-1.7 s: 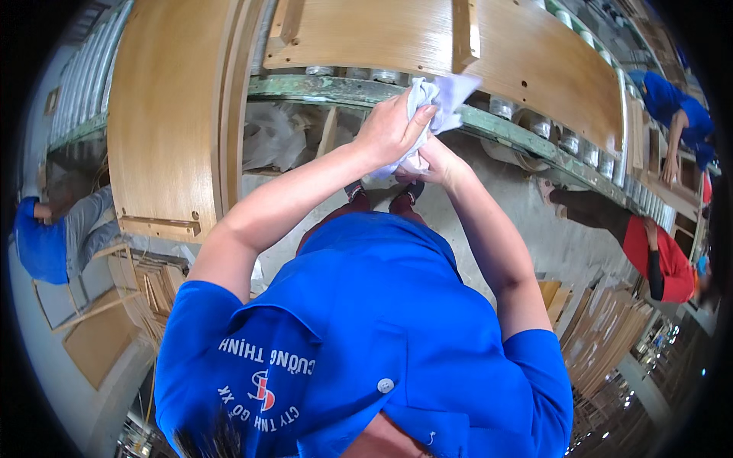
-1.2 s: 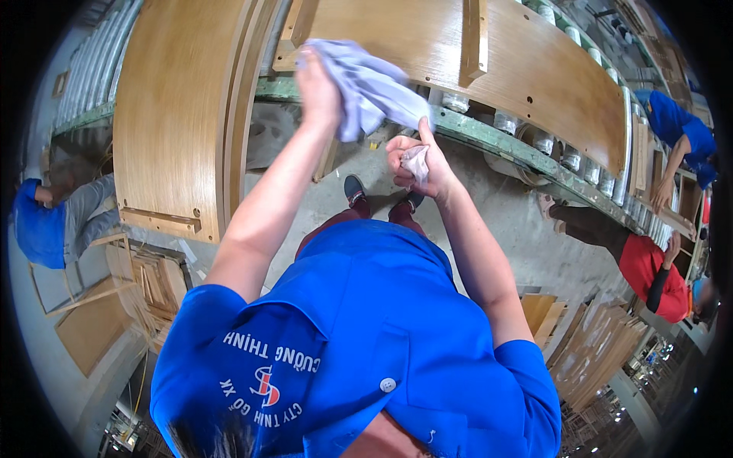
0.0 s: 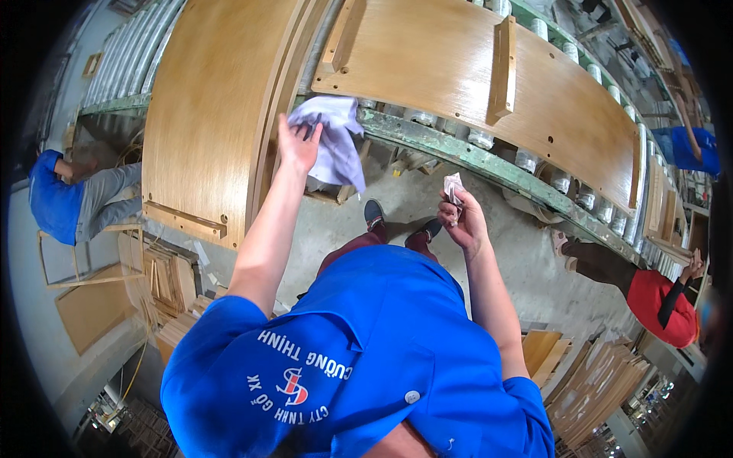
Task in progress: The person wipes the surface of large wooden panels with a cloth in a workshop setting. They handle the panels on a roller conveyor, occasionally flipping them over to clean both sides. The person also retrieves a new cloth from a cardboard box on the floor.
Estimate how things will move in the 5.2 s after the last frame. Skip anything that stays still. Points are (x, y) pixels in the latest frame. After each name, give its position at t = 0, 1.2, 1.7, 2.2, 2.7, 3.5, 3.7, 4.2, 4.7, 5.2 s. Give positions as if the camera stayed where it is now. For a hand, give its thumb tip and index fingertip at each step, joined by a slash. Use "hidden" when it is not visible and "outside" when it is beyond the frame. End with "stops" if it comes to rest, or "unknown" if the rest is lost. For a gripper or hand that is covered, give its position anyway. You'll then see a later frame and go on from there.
lavender wiping cloth: (332, 137) (353, 130) (329, 114) (332, 120) stops
small folded pinkish sanding sheet: (454, 189) (491, 181) (551, 169) (570, 194) (594, 224) (641, 197) (640, 180) (633, 142) (631, 136) (633, 153)
left hand: (279, 117)/(299, 116) (344, 116)/(335, 99) (372, 126)/(364, 103) (565, 196)/(563, 193) (592, 219)/(593, 218) (600, 161)/(604, 153) stops
right hand: (456, 192)/(448, 188) (495, 191)/(491, 165) (553, 174)/(552, 157) (574, 203)/(579, 176) (598, 230)/(596, 213) (644, 198)/(642, 190) (642, 179)/(640, 172) (637, 145)/(632, 140) (632, 137)/(629, 138) (634, 153)/(631, 156)

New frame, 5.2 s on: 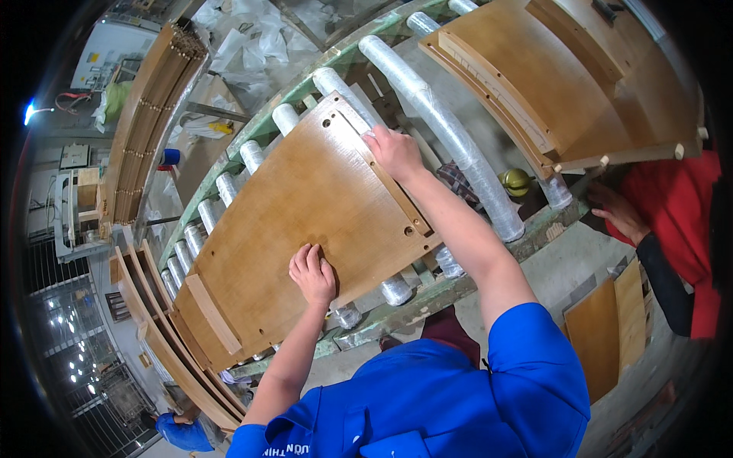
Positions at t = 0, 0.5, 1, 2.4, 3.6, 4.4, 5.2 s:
small folded pinkish sanding sheet: (370, 135) (412, 189) (448, 220) (347, 89) (396, 153) (453, 215) (287, 317)
left hand: (323, 261)/(317, 246) (322, 258)/(316, 244) (323, 256)/(316, 242) (331, 259)/(322, 245) (328, 255)/(319, 243) (329, 251)/(320, 239) (267, 377)/(268, 374)
right hand: (364, 137)/(378, 138) (409, 192)/(422, 194) (452, 210)/(449, 210) (338, 85)/(352, 85) (394, 149)/(405, 147) (448, 212)/(459, 211) (296, 319)/(280, 316)

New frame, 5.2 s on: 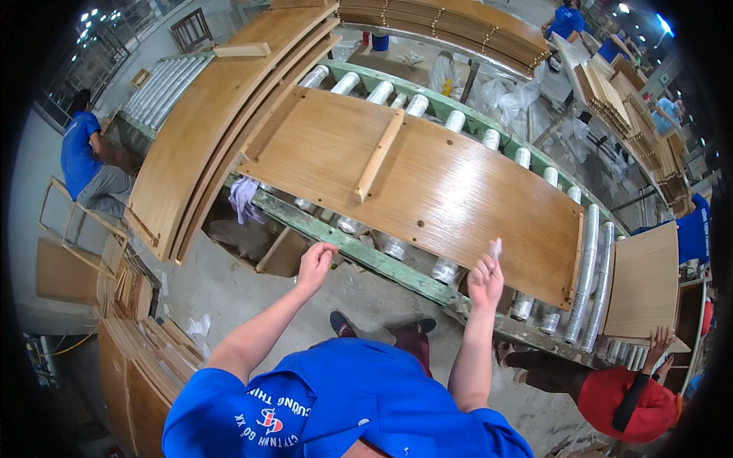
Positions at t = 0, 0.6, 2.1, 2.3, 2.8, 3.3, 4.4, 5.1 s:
small folded pinkish sanding sheet: (495, 248) (407, 137) (375, 198) (396, 157) (409, 127) (403, 135) (373, 203) (450, 239)
long varnished wooden panel with three battens: (401, 172) (401, 172) (401, 172) (401, 172) (401, 172) (401, 172) (401, 172) (430, 194)
left hand: (329, 252)/(334, 251) (333, 164)/(332, 149) (337, 167)/(336, 152) (336, 168)/(335, 152) (335, 170)/(335, 155) (336, 170)/(335, 154) (338, 167)/(337, 151) (371, 183)/(369, 166)
right hand: (497, 257)/(492, 242) (414, 131)/(413, 132) (380, 196)/(374, 198) (400, 152)/(400, 152) (410, 121)/(414, 129) (406, 130)/(410, 139) (377, 197)/(380, 204) (456, 240)/(453, 233)

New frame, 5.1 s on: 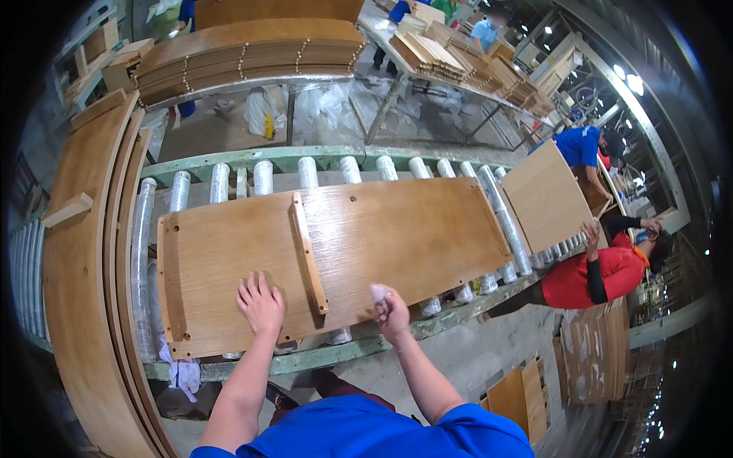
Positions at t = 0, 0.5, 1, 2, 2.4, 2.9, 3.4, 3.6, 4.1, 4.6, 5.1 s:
lavender wiping cloth: (183, 372) (183, 372) (183, 372) (183, 372) (183, 372) (183, 372) (183, 372) (183, 372) (170, 361) (157, 359) (162, 361)
small folded pinkish sanding sheet: (379, 295) (254, 264) (175, 336) (183, 299) (177, 270) (178, 241) (184, 214) (189, 212) (181, 247) (185, 293) (184, 317)
long varnished wooden panel with three battens: (326, 258) (306, 264) (293, 272) stops
left hand: (274, 289)/(260, 274) (255, 308)/(247, 290) (264, 300)/(259, 291) (267, 301)/(259, 284) (263, 301)/(254, 284) (266, 304)/(256, 286) (266, 305)/(258, 287) (265, 305)/(259, 288) (193, 368)/(175, 358) (151, 335)/(134, 322) (181, 377)/(163, 364)
right hand: (386, 294)/(378, 289) (256, 258)/(246, 251) (170, 337)/(174, 329) (180, 303)/(187, 292) (174, 274)/(182, 263) (174, 246)/(183, 236) (175, 209)/(185, 201) (178, 209)/(189, 200) (172, 235)/(184, 247) (174, 281)/(182, 287) (180, 321)/(187, 311)

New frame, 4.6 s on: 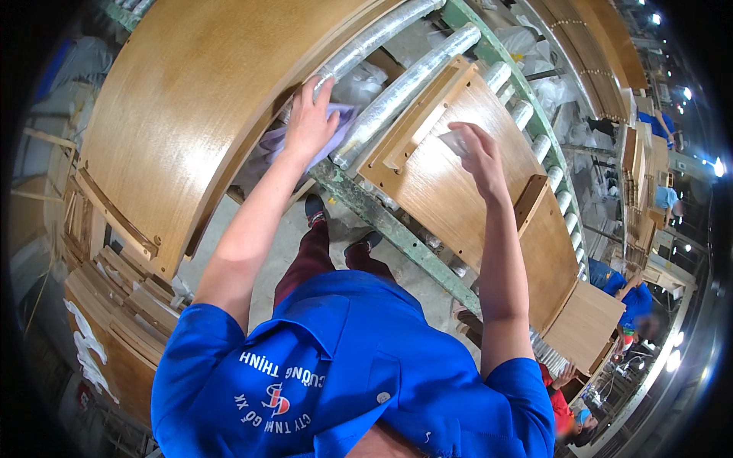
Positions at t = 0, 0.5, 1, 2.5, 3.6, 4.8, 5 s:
small folded pinkish sanding sheet: (455, 141) (400, 138) (454, 74) (387, 185) (443, 237) (492, 290) (496, 296)
left hand: (336, 109)/(334, 82) (312, 170)/(307, 142) (312, 137)/(315, 123) (251, 245)/(253, 238) (285, 218)/(285, 213) (457, 221)/(464, 208) (456, 222)/(468, 204)
right hand: (465, 127)/(450, 130) (395, 139)/(404, 136) (452, 72)/(460, 72) (389, 182)/(391, 179) (447, 235)/(446, 233) (499, 290)/(495, 289) (503, 297)/(499, 295)

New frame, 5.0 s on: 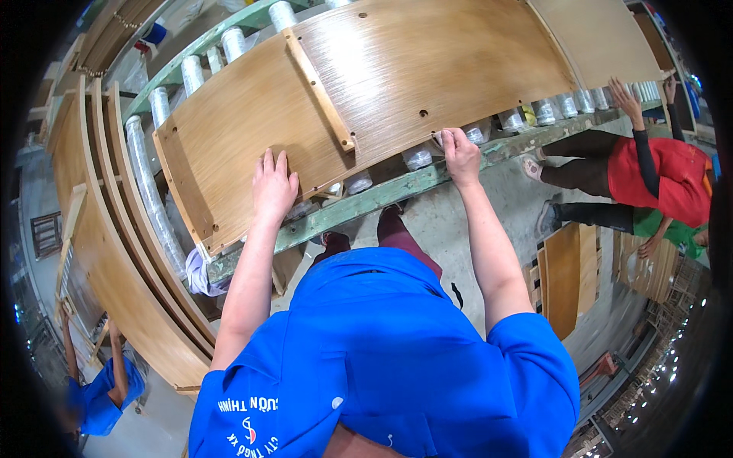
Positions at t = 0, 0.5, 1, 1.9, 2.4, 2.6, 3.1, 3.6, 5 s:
small folded pinkish sanding sheet: (439, 139) (461, 129) (519, 109) (552, 96) (568, 93) (571, 91) (543, 122) (531, 231) (586, 385)
left hand: (294, 173)/(281, 152) (298, 172)/(282, 148) (300, 157)/(273, 144) (301, 155)/(271, 144) (302, 155)/(271, 144) (304, 156)/(272, 144) (309, 131)/(307, 126) (510, 246)/(512, 241) (586, 386)/(578, 388)
right hand: (444, 131)/(445, 132) (467, 121)/(467, 123) (524, 102)/(522, 104) (558, 92)/(555, 95) (573, 88)/(571, 92) (577, 86)/(574, 91) (550, 123)/(546, 115) (536, 244)/(537, 226) (582, 387)/(587, 380)

